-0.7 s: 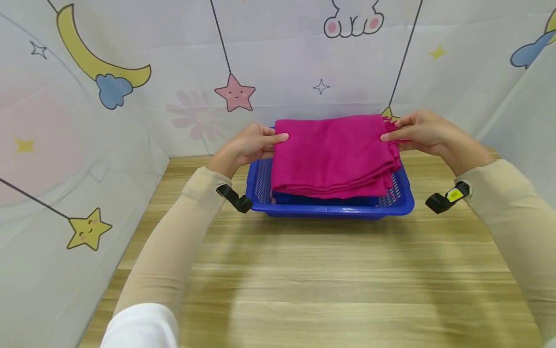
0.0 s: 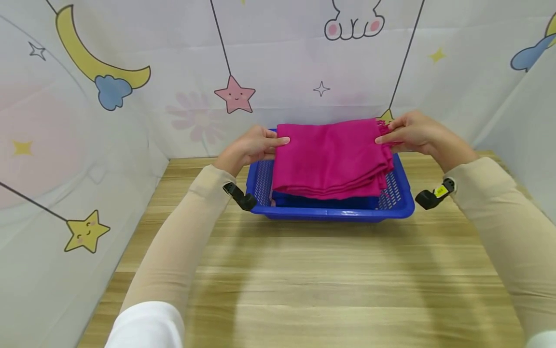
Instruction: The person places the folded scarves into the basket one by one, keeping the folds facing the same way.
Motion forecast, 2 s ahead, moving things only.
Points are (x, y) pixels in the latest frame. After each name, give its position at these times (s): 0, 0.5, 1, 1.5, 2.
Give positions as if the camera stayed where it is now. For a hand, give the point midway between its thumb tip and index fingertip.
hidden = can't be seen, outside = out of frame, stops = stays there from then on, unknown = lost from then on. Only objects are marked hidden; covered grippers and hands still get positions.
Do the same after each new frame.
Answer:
folded magenta scarf: (330, 160) (327, 164) (327, 167) (326, 171) hidden
left hand: (285, 142) (285, 146) (282, 152) (285, 156) unknown
right hand: (374, 138) (373, 143) (371, 147) (368, 150) unknown

